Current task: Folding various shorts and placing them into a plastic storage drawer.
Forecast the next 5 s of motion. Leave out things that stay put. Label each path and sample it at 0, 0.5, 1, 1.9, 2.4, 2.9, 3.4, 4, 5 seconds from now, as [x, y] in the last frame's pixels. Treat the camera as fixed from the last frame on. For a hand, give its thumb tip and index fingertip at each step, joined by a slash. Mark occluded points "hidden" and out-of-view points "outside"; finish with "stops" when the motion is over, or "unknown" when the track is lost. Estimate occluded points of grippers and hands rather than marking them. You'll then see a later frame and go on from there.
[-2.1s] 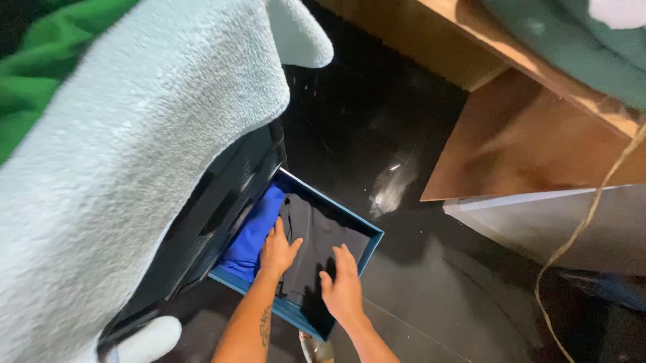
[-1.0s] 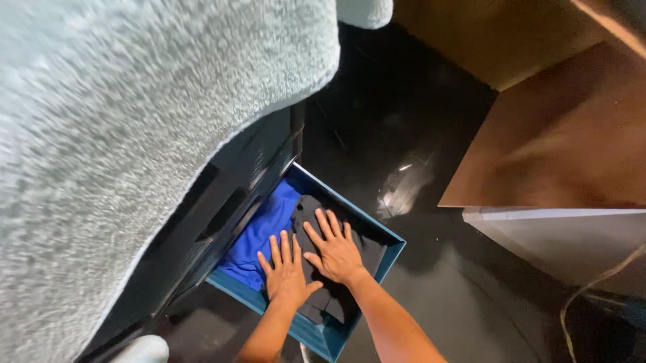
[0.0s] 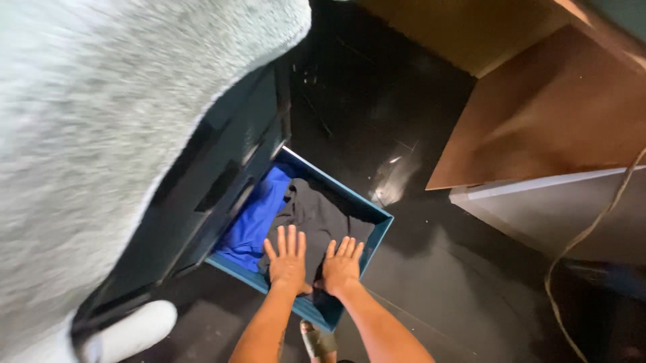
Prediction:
left hand: [307, 291]/[299, 232] [314, 337]/[293, 290] outside unknown
right hand: [317, 285]/[336, 239] [313, 317]/[332, 270] outside unknown

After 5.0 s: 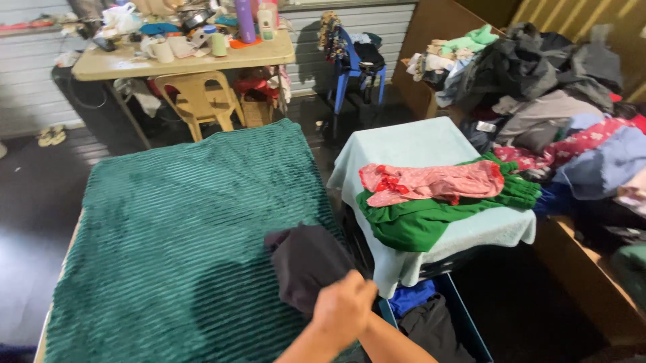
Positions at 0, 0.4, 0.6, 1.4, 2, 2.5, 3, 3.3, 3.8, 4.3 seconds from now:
black shorts with white tag: [308, 264] [336, 249] [346, 244] [354, 259] [374, 324] [307, 269] [281, 256] [246, 291] [246, 240] [255, 270]
left hand: [369, 301]/[369, 297] [374, 318]/[380, 290] [354, 316]/[356, 286] [354, 307]/[357, 295] [360, 286]/[357, 279] [217, 241]/[228, 235] [191, 232]/[200, 233] [225, 279]/[232, 295] [218, 286]/[228, 275] [162, 301]/[174, 296]
right hand: [313, 268]/[309, 262] [325, 257]/[322, 250] [327, 258]/[325, 250] [326, 254]/[324, 246] [345, 272]/[315, 280] [395, 231]/[390, 236] [314, 225]/[313, 216] [244, 234]/[261, 227] [252, 243]/[288, 253] [358, 162]/[360, 170]

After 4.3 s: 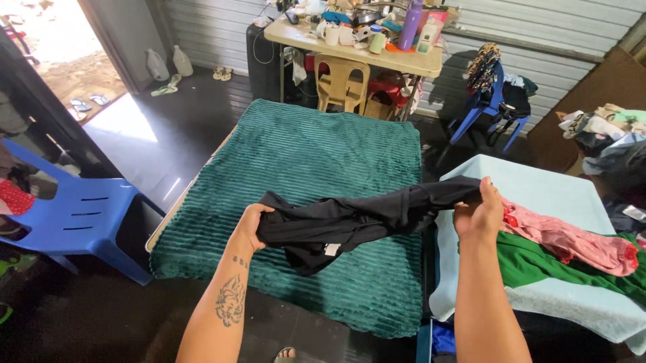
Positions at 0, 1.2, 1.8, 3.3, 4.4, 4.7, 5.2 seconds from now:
black shorts with white tag: [348, 222] [318, 197] [281, 170] [342, 148] [323, 216] [322, 224] [325, 221]
left hand: [272, 208]/[280, 210] [341, 202]/[325, 222] [250, 105]/[252, 124] [248, 114]/[258, 96] [281, 263]/[280, 256] [289, 275]/[285, 271] [299, 273]/[293, 258]
right hand: [486, 178]/[485, 185] [335, 203]/[316, 210] [411, 173]/[416, 181] [435, 106]/[435, 93] [399, 241]/[396, 232] [383, 263]/[392, 240] [303, 268]/[302, 251]

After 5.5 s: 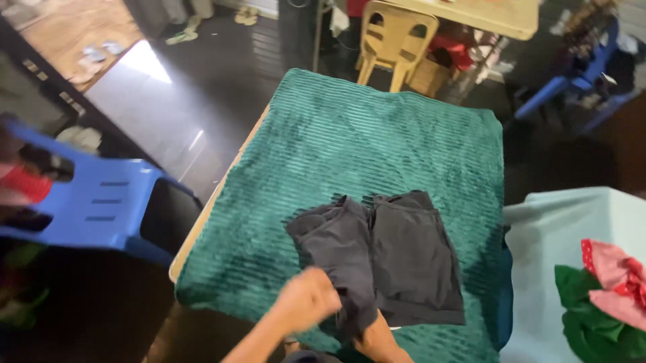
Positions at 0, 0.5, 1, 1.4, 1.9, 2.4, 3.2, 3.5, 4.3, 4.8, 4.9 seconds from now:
black shorts with white tag: [376, 262] [368, 262] [370, 266] [369, 270] [374, 272] [370, 266] [364, 265] [358, 265] [385, 273] [397, 257] [401, 253]
left hand: [336, 296]/[326, 287] [300, 223]/[297, 215] [305, 219]/[308, 209] [395, 227]/[402, 210] [397, 214]/[390, 215] [352, 212]/[349, 197] [300, 240]/[300, 216] [303, 231]/[291, 220] [422, 217]/[420, 211] [420, 195]/[419, 187] [399, 202]/[402, 190]
right hand: [351, 334]/[349, 314] [332, 357]/[341, 316] [338, 360]/[350, 343] [337, 351]/[345, 333] [338, 345]/[358, 324] [325, 338]/[343, 340] [328, 331]/[339, 325] [450, 307]/[444, 321] [475, 310]/[471, 317] [482, 296]/[486, 299] [460, 304]/[473, 307]

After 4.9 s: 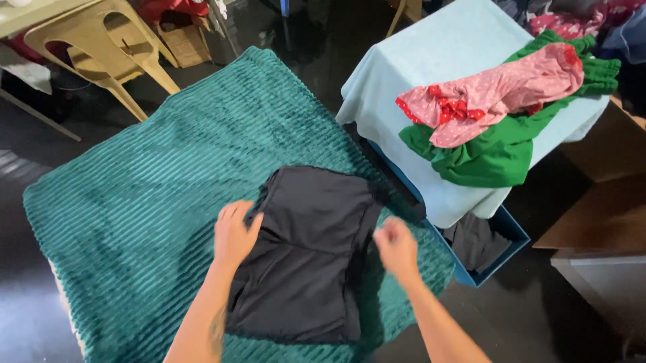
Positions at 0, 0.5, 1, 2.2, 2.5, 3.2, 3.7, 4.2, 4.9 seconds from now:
black shorts with white tag: [305, 252] [301, 259] [302, 255] [318, 204] [317, 206] [314, 235] [278, 237] [272, 239] [270, 240]
left hand: [260, 216]/[251, 204] [230, 313]/[212, 292] [235, 324]/[245, 305] [286, 171]/[255, 146] [288, 204]/[257, 191] [295, 249]/[280, 228] [262, 219]/[293, 214] [268, 245]/[262, 221] [277, 236]/[266, 210]
right hand: [377, 232]/[386, 223] [339, 351]/[334, 333] [348, 353]/[342, 336] [379, 192]/[392, 195] [359, 217]/[364, 226] [360, 234]/[360, 225] [288, 250]/[295, 222] [277, 268]/[276, 255] [279, 236]/[272, 210]

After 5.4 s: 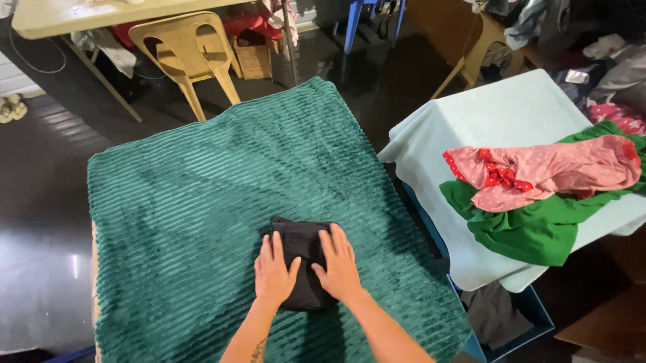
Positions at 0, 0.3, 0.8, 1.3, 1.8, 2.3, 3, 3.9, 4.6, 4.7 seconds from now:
black shorts with white tag: [304, 262] [304, 264] [310, 282] [382, 345] outside [483, 328] [481, 296] stops
left hand: [299, 258]/[278, 232] [298, 256]/[266, 241] [288, 288]/[296, 266] [339, 315]/[383, 324] outside/[492, 345] [513, 324]/[510, 289] [509, 287]/[508, 256] outside [622, 244]/[623, 214] [613, 250]/[610, 219]
right hand: [312, 265]/[321, 233] [321, 262]/[336, 250] [343, 295]/[339, 263] outside/[432, 349] outside [542, 351]/[550, 343] [533, 327]/[551, 328] [600, 291]/[610, 283] outside outside

